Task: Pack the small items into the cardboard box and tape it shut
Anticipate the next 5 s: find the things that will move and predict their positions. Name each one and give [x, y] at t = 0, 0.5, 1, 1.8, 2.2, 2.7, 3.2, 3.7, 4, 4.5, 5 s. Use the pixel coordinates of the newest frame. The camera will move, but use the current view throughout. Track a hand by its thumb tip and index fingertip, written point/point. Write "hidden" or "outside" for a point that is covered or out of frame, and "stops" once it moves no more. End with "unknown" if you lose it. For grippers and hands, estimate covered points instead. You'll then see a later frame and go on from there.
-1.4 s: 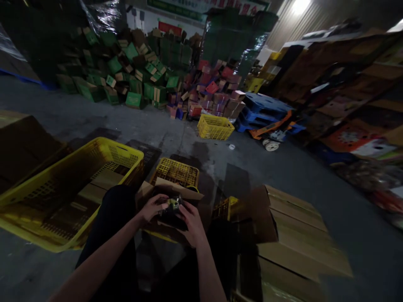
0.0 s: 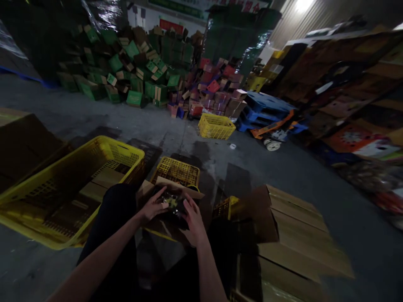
left hand: [168, 203]/[166, 188] [168, 203]/[170, 199] [166, 199]/[168, 199] [168, 200]/[170, 199] [170, 207]/[171, 195] [169, 204]/[170, 199] [168, 198]/[171, 200] [169, 204]/[168, 197] [168, 202]/[166, 191] [167, 201]/[166, 198] [169, 203]/[170, 194]
right hand: [185, 202]/[184, 194] [182, 204]/[179, 199] [184, 202]/[182, 199] [182, 206]/[179, 201] [181, 205]/[183, 196] [183, 203]/[182, 199] [181, 204]/[179, 201] [184, 202]/[186, 194] [181, 206]/[183, 194] [183, 203]/[181, 199] [181, 206]/[180, 199]

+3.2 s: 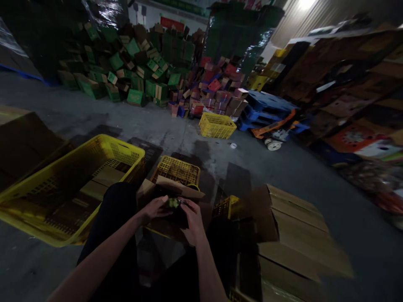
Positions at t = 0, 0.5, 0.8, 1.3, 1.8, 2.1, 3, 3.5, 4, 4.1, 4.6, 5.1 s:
left hand: [169, 197]/[172, 198] [169, 203]/[168, 196] [168, 200]/[167, 190] [167, 199]/[167, 197] [169, 202]/[171, 193] [171, 206]/[174, 199] [169, 201]/[172, 195] [165, 195]/[167, 193] [167, 200]/[166, 191] [168, 202]/[167, 193] [168, 208]/[169, 198] [170, 210]/[171, 195]
right hand: [181, 203]/[180, 200] [185, 201]/[186, 193] [181, 205]/[184, 194] [183, 202]/[182, 198] [181, 205]/[181, 198] [178, 206]/[177, 199] [183, 202]/[181, 203] [182, 203]/[180, 202] unknown

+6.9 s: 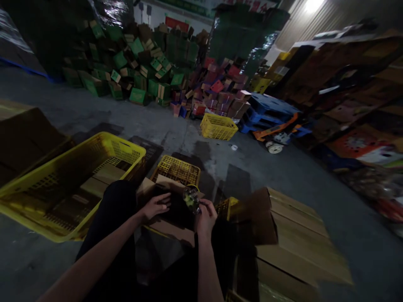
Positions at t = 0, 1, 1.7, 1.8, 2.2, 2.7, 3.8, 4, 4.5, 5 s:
clear plastic bag of small green items: [191, 199] [173, 199] [173, 198] [173, 197] [172, 199] [175, 200] [172, 197] [173, 198] stops
left hand: [168, 205]/[170, 193] [165, 194]/[164, 191] [165, 196]/[165, 194] [165, 194]/[163, 194] [165, 194]/[162, 194] [168, 199]/[168, 191] [165, 195]/[165, 197] [165, 195]/[165, 197] [167, 199]/[167, 186] [168, 201]/[170, 195]
right hand: [201, 204]/[200, 201] [180, 201]/[178, 199] [185, 199]/[182, 194] [186, 199]/[181, 195] [182, 201]/[181, 201] [183, 201]/[183, 199] [185, 199]/[183, 194] [183, 201]/[183, 199] [184, 200]/[183, 201] [183, 200]/[183, 194]

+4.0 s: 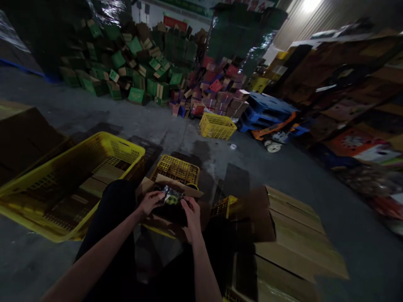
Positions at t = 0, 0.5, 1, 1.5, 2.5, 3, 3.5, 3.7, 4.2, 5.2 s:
left hand: [164, 194]/[164, 196] [167, 198]/[167, 185] [168, 200]/[169, 194] [168, 201]/[168, 194] [165, 195]/[163, 183] [167, 200]/[169, 188] [164, 194]/[163, 191] [163, 193]/[162, 192] [165, 195]/[165, 188] [168, 202]/[169, 193]

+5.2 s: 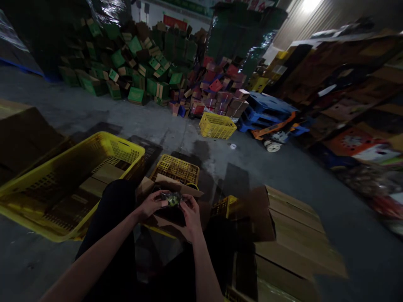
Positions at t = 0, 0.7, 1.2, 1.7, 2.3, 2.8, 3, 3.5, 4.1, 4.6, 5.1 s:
left hand: [168, 202]/[169, 193] [168, 201]/[169, 196] [166, 198]/[166, 198] [167, 200]/[168, 193] [167, 198]/[171, 195] [166, 198]/[168, 194] [167, 200]/[168, 195] [167, 199]/[168, 189] [167, 199]/[168, 194] [167, 201]/[166, 187] [166, 199]/[164, 186]
right hand: [181, 201]/[183, 197] [181, 200]/[182, 195] [179, 202]/[180, 195] [177, 202]/[175, 200] [182, 200]/[183, 193] [184, 200]/[185, 195] [184, 199]/[185, 192] [182, 201]/[180, 200] [188, 196]/[182, 194] [182, 201]/[183, 195] [179, 200]/[181, 191]

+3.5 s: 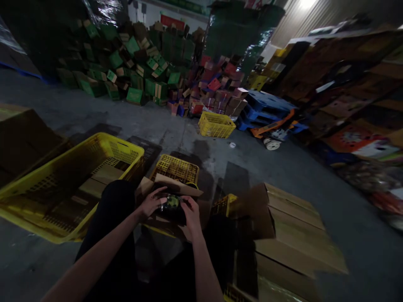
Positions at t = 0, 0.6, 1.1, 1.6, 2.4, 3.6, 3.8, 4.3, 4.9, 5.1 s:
right hand: [181, 200]/[179, 199] [187, 195]/[181, 193] [181, 200]/[182, 194] [178, 199]/[180, 190] [177, 201]/[175, 198] [179, 202]/[182, 190] [177, 202]/[180, 190] [174, 203]/[177, 191] [173, 201]/[174, 195] [173, 202]/[175, 195]

